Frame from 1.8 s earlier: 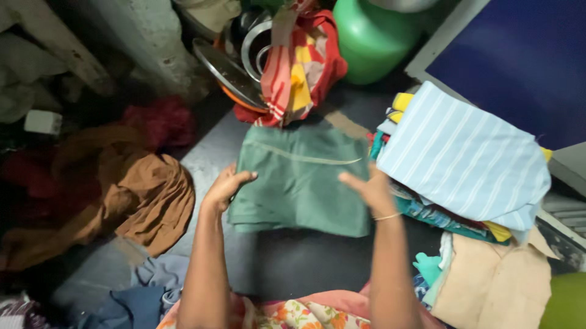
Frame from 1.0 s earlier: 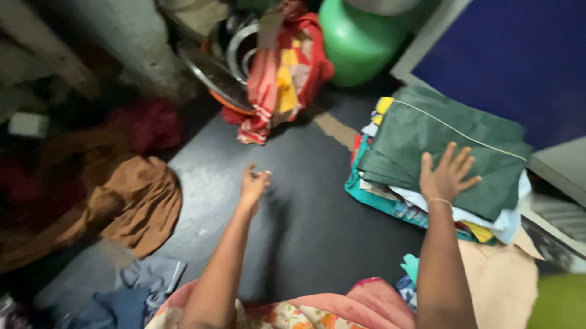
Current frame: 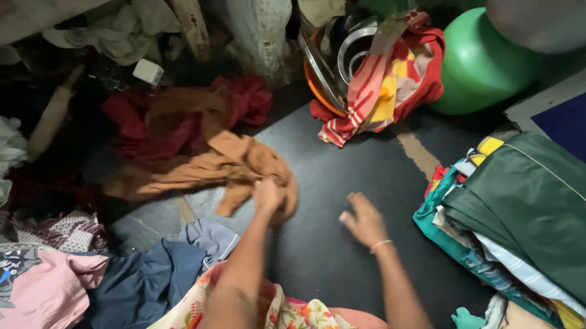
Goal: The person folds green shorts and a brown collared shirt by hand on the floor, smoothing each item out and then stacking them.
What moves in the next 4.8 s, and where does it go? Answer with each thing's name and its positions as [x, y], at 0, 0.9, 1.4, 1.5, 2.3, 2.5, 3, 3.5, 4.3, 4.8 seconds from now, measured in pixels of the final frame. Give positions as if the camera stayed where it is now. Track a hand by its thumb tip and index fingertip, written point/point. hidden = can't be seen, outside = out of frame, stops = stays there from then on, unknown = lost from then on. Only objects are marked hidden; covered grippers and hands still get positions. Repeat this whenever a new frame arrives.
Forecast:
brown collared shirt: [224, 166] [300, 196] [388, 163] [424, 168] [424, 165] [413, 130] [332, 204] [326, 208] [329, 207] [323, 206]
left hand: [283, 189]/[276, 183] [304, 195]/[306, 188] [283, 118]/[282, 119] [248, 88]/[249, 93] [331, 145]/[327, 143] [282, 106]/[279, 99] [302, 226]/[293, 221] [266, 185]/[245, 169] [310, 177]/[305, 166] [230, 169]/[216, 169]
right hand: [342, 215]/[350, 195] [322, 238]/[336, 218] [478, 172]/[469, 178] [515, 157]/[506, 168] outside/[545, 140] outside [402, 228]/[420, 228] [334, 233]/[356, 214] [332, 239]/[354, 214] [332, 240]/[354, 215]

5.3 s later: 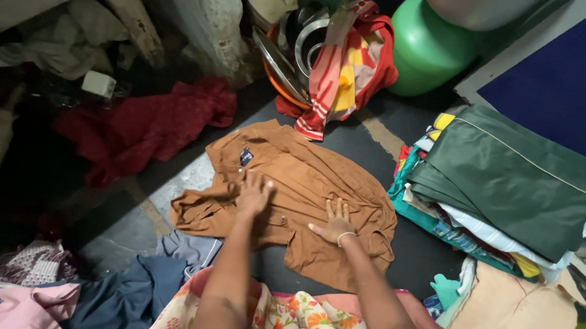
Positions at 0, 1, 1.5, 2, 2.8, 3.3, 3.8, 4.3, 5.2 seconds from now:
brown collared shirt: [298, 196] [267, 218] [264, 220] [283, 209] [289, 188] [293, 188] [296, 185] [296, 178] [309, 182]
left hand: [271, 187]/[262, 174] [262, 171]/[239, 152] [209, 180]/[205, 175] [234, 157]/[230, 152] [204, 161]/[184, 158] [200, 178]/[191, 169] [236, 174]/[244, 166] [272, 173]/[269, 162] [276, 222]/[262, 209]
right hand: [309, 228]/[329, 201] [277, 211]/[280, 206] [303, 205]/[308, 200] [388, 116]/[401, 115] [349, 161]/[372, 151] [340, 197]/[349, 188] [293, 277]/[302, 267] [322, 194]/[332, 189] [390, 225]/[402, 236]

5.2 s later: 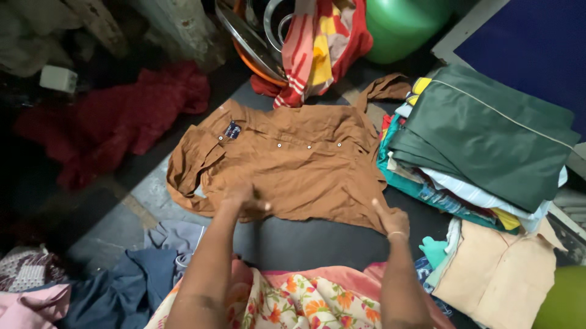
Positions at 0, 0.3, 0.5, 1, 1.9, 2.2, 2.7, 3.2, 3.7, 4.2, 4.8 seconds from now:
brown collared shirt: [293, 164] [294, 161] [301, 135] [306, 153] [283, 170] [284, 171] [282, 173] [278, 179] [268, 183] [270, 184] [273, 189]
left hand: [263, 208]/[248, 196] [247, 185]/[245, 182] [213, 125]/[206, 123] [232, 177]/[230, 172] [179, 171]/[178, 175] [185, 171]/[183, 174] [132, 174]/[108, 178] [186, 184]/[181, 183] [180, 144]/[169, 138] [181, 158]/[165, 158] [221, 159]/[211, 150]
right hand: [378, 200]/[391, 210] [373, 200]/[374, 201] [404, 131]/[405, 131] [394, 195]/[401, 202] [307, 205]/[319, 186] [306, 205]/[318, 187] [307, 205]/[319, 187] [304, 210]/[315, 191] [307, 197]/[317, 182] [313, 202]/[323, 185] [379, 168]/[377, 175]

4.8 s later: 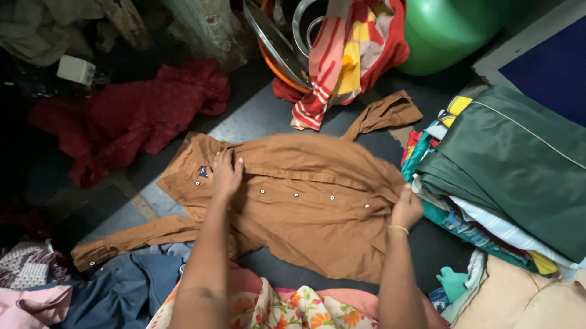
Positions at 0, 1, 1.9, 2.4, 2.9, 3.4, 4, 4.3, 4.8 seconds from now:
brown collared shirt: [291, 196] [295, 209] [301, 216] [294, 203] [293, 202] [288, 206] [292, 202] stops
left hand: [240, 160]/[230, 150] [256, 189]/[247, 185] [296, 187]/[289, 183] [245, 103]/[240, 92] [274, 194]/[232, 168] [275, 205]/[231, 173] [273, 196]/[234, 171] [274, 198]/[233, 172] [281, 201]/[261, 180]
right hand: [404, 184]/[401, 191] [374, 187]/[386, 186] [338, 203]/[347, 195] [341, 191]/[348, 177] [335, 205]/[348, 186] [291, 153]/[292, 154] [317, 205]/[329, 181] [322, 178]/[344, 164] [298, 209]/[314, 188]

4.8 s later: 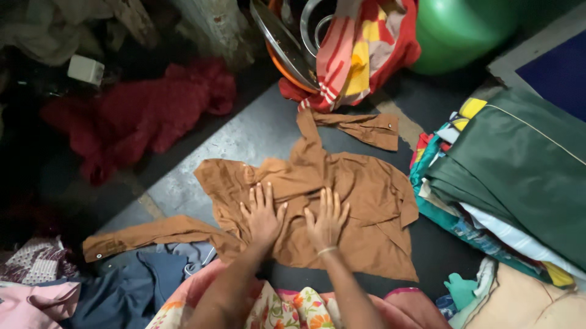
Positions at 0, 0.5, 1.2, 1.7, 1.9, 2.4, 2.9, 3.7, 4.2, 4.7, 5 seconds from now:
brown collared shirt: [298, 206] [291, 168] [300, 173] [304, 176] [302, 177] [297, 179] [298, 180] stops
left hand: [286, 204]/[267, 182] [266, 153]/[249, 134] [271, 204]/[233, 176] [271, 209]/[227, 178] [269, 209]/[227, 179] [293, 227]/[254, 183] stops
right hand: [304, 212]/[320, 192] [306, 163]/[313, 151] [391, 210]/[396, 210] [409, 215]/[406, 216] [451, 234]/[454, 240] [329, 226]/[339, 213] [384, 197]/[400, 199] [404, 201]/[409, 212] [417, 211]/[425, 216] [451, 197]/[445, 193] [428, 204]/[426, 211]

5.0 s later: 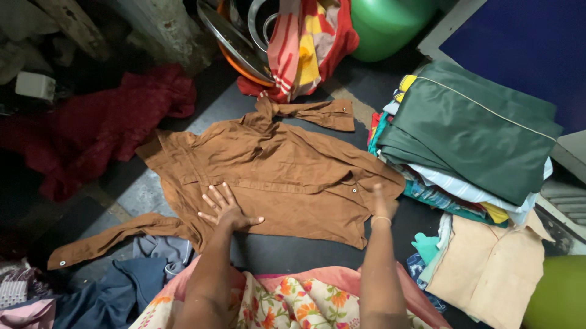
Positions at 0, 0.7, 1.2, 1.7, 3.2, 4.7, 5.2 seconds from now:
brown collared shirt: [266, 176] [271, 178] [263, 180] [252, 184] [205, 167] [213, 162] [215, 162]
left hand: [263, 220]/[221, 183] [265, 221]/[222, 183] [241, 197]/[218, 179] [157, 170]/[140, 157] [269, 222]/[226, 189] [270, 229]/[229, 187] [241, 189]/[223, 172]
right hand: [384, 181]/[384, 188] [339, 191]/[352, 186] [290, 212]/[299, 192] [287, 217]/[296, 196] [336, 170]/[344, 165] [287, 218]/[295, 209] [309, 190]/[310, 187]

